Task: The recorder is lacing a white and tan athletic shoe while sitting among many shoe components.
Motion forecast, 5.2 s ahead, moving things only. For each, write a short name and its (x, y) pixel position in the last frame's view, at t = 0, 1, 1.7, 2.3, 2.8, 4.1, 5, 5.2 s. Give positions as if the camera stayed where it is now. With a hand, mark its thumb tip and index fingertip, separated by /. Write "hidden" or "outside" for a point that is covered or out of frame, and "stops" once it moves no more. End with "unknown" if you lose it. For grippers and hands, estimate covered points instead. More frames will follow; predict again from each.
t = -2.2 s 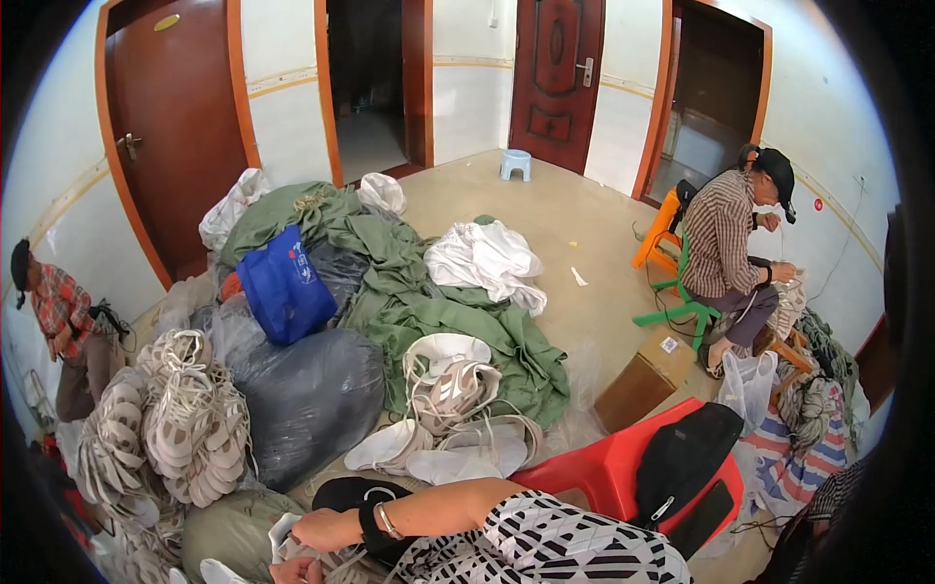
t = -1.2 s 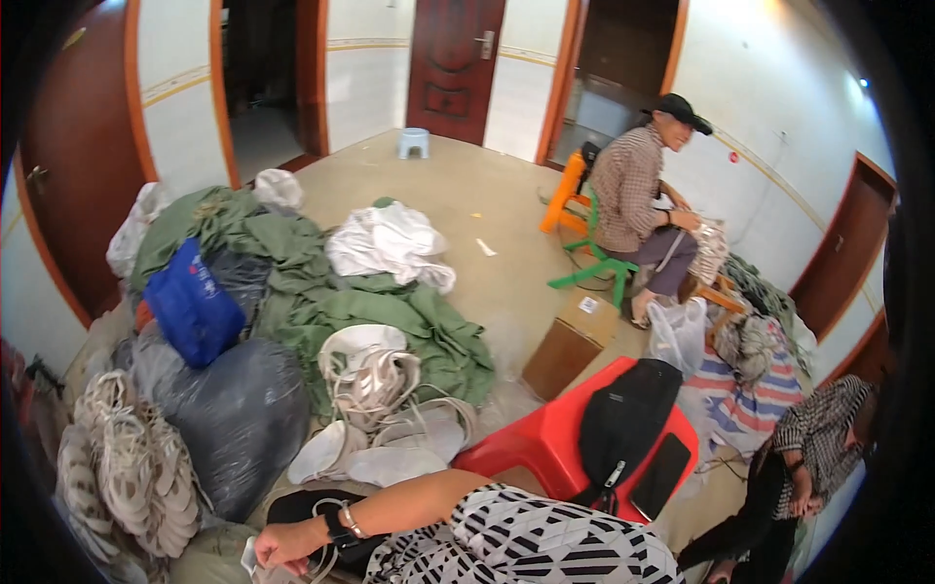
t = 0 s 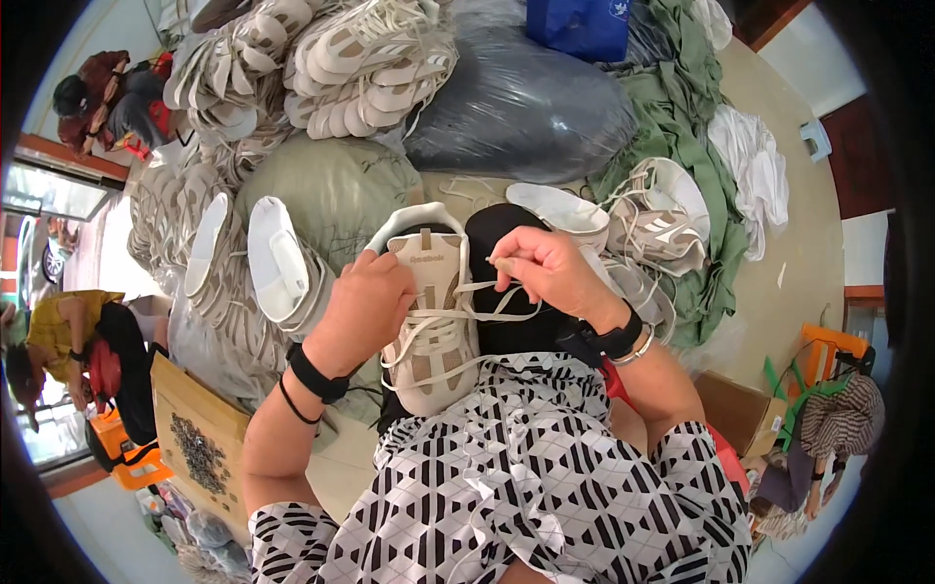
white and tan athletic shoe upper: (430, 314) (432, 312) (432, 311) (425, 311) (413, 299) (422, 312) stops
cream shoelace: (446, 314) (452, 310) (466, 302) (457, 310) (429, 318) stops
left hand: (404, 296)/(406, 292) (394, 300)/(400, 286) (430, 302)/(434, 294) (441, 298)/(451, 285) (525, 387)/(532, 382) (435, 293)/(418, 288) (431, 297)/(420, 292) (416, 300)/(402, 303)
right hand: (504, 258)/(498, 258) (479, 264)/(476, 267) (501, 243)/(489, 228) (453, 264)/(459, 257) (458, 270)/(462, 266) (465, 268)/(465, 261) (447, 292)/(454, 291) (455, 309)/(461, 299)

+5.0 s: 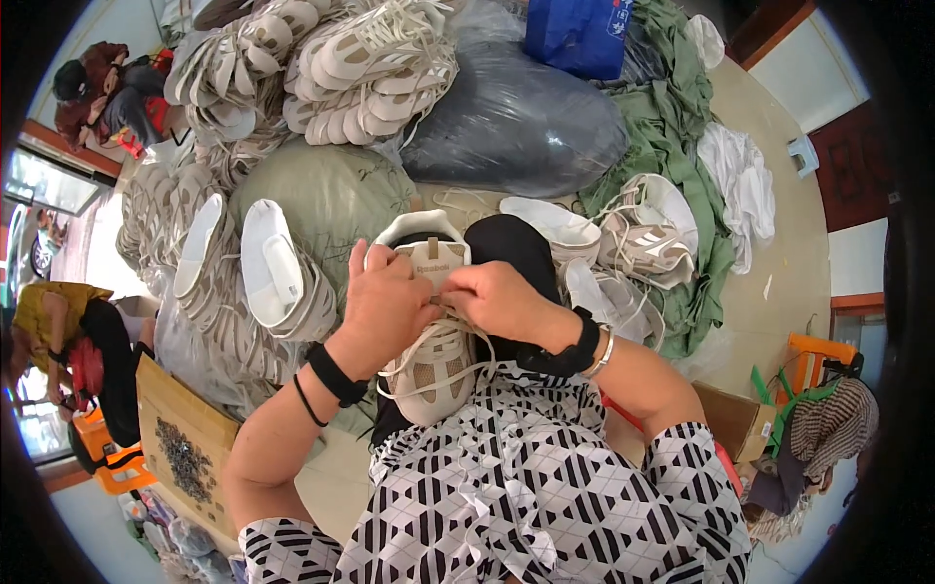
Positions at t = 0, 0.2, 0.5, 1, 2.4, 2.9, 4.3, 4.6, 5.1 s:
cream shoelace: (435, 331) (433, 332) (434, 325) (424, 320) (428, 322) (429, 320) (436, 312) (429, 314) (431, 325)
left hand: (429, 306)/(419, 301) (416, 308)/(402, 311) (423, 331)/(422, 355) (205, 278)/(220, 258) (395, 302)/(388, 305) (397, 309)/(387, 312) (295, 258)/(297, 249) (312, 276)/(324, 268) (408, 314)/(411, 300)
right hand: (446, 301)/(453, 301) (453, 318)/(460, 308) (463, 324)/(469, 319) (508, 268)/(527, 308) (469, 335)/(468, 321) (497, 278)/(495, 271) (481, 339)/(500, 338) (478, 294)/(484, 289) (461, 310)/(458, 303)

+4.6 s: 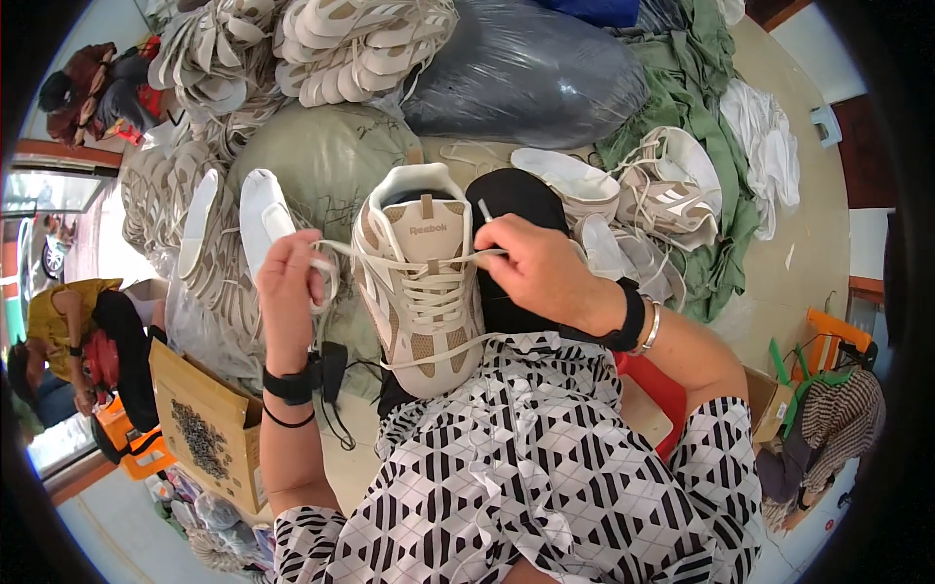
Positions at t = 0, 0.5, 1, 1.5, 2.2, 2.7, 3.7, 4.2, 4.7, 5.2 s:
cream shoelace: (431, 280) (434, 292) (439, 292) (444, 301) (444, 301) (431, 290) stops
left hand: (306, 246)/(318, 236) (409, 280)/(411, 266) (415, 267)/(411, 257) (436, 274)/(433, 235) (438, 256)/(435, 230) (402, 276)/(401, 229) (407, 273)/(402, 250) (371, 270)/(372, 260) (371, 271)/(371, 258) (391, 277)/(389, 286)
right hand: (484, 258)/(490, 252) (466, 275)/(463, 268) (464, 242)/(466, 244) (465, 280)/(466, 258) (467, 255)/(475, 250) (467, 263)/(473, 264) (490, 252)/(489, 250) (479, 259)/(486, 259) (482, 262)/(479, 255) (477, 269)/(476, 258)

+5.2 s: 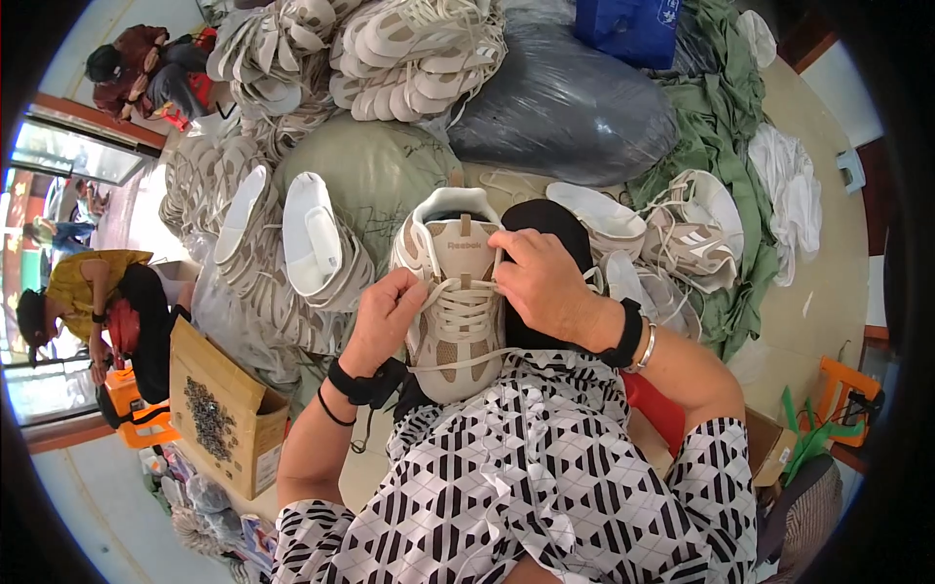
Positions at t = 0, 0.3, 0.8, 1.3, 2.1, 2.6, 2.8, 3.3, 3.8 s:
cream shoelace: (462, 304) (461, 304) (464, 308) (470, 306) (495, 299) (517, 281) (498, 288) (458, 304) (468, 294)
left hand: (423, 288)/(419, 297) (426, 275)/(421, 287) (440, 274)/(448, 249) (434, 273)/(445, 268) (478, 296)/(477, 286) (481, 284)/(487, 274) (434, 267)/(449, 243) (410, 286)/(413, 273) (436, 291)/(430, 280)
right hand: (503, 289)/(504, 278) (509, 296)/(508, 290) (519, 276)/(500, 264) (518, 270)/(517, 266) (513, 243)/(516, 237) unknown

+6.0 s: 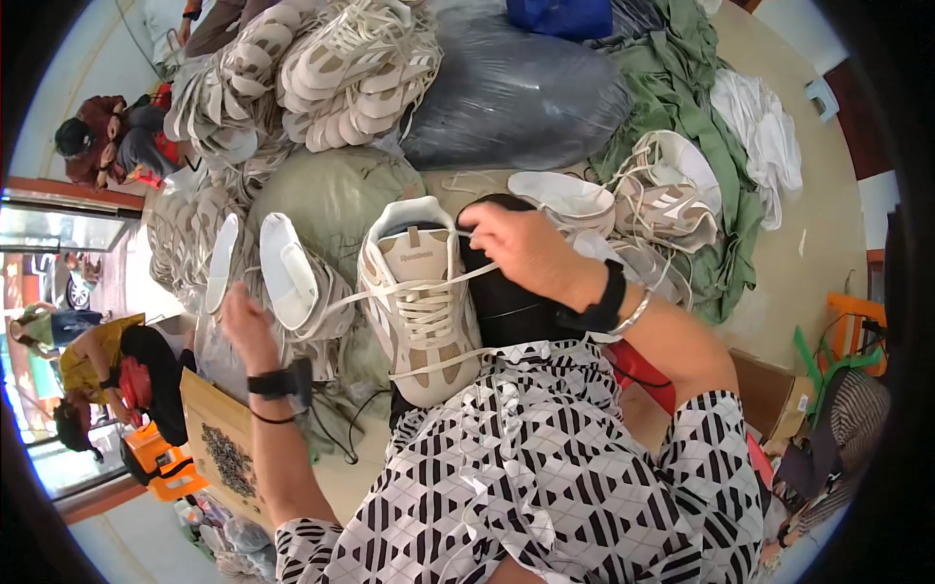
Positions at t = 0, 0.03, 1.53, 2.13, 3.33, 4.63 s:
left hand: (240, 291)/(247, 292) (261, 282)/(268, 282) (391, 291)/(381, 284) (406, 287)/(390, 282) (281, 256)/(293, 253) (273, 269)/(274, 251)
right hand: (490, 234)/(482, 222) (476, 243)/(469, 234) (474, 272)/(469, 268) (457, 279)/(453, 273) (530, 163)/(517, 178) (465, 260)/(465, 260)

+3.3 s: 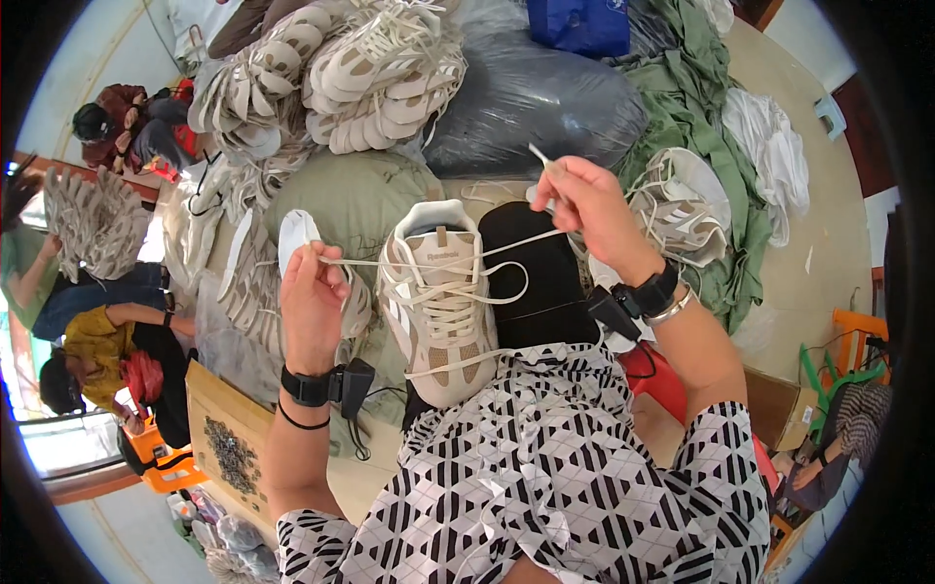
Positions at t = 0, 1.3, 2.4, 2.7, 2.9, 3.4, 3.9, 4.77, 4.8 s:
white and tan athletic shoe upper: (441, 307) (441, 307) (442, 306) (438, 308) (434, 307) (430, 309) (440, 308) (416, 317) (412, 316)
cream shoelace: (446, 295) (434, 303) (450, 299) (451, 303) (446, 303) (442, 305) (445, 304) (408, 304) (402, 299)
left hand: (308, 249)/(319, 247) (297, 262)/(299, 245) (401, 281)/(414, 295) (400, 280)/(411, 298) (403, 275)/(415, 294) (410, 271)/(397, 279) (407, 255)/(414, 281) (358, 250)/(370, 240) (358, 256)/(371, 244)
right hand: (556, 171)/(543, 184) (486, 263)/(487, 264) (454, 189)/(453, 185) (478, 164)/(479, 160) (444, 261)/(440, 257) (431, 271)/(419, 264) (428, 261)/(426, 262) (491, 284)/(464, 265) (491, 278)/(468, 259)

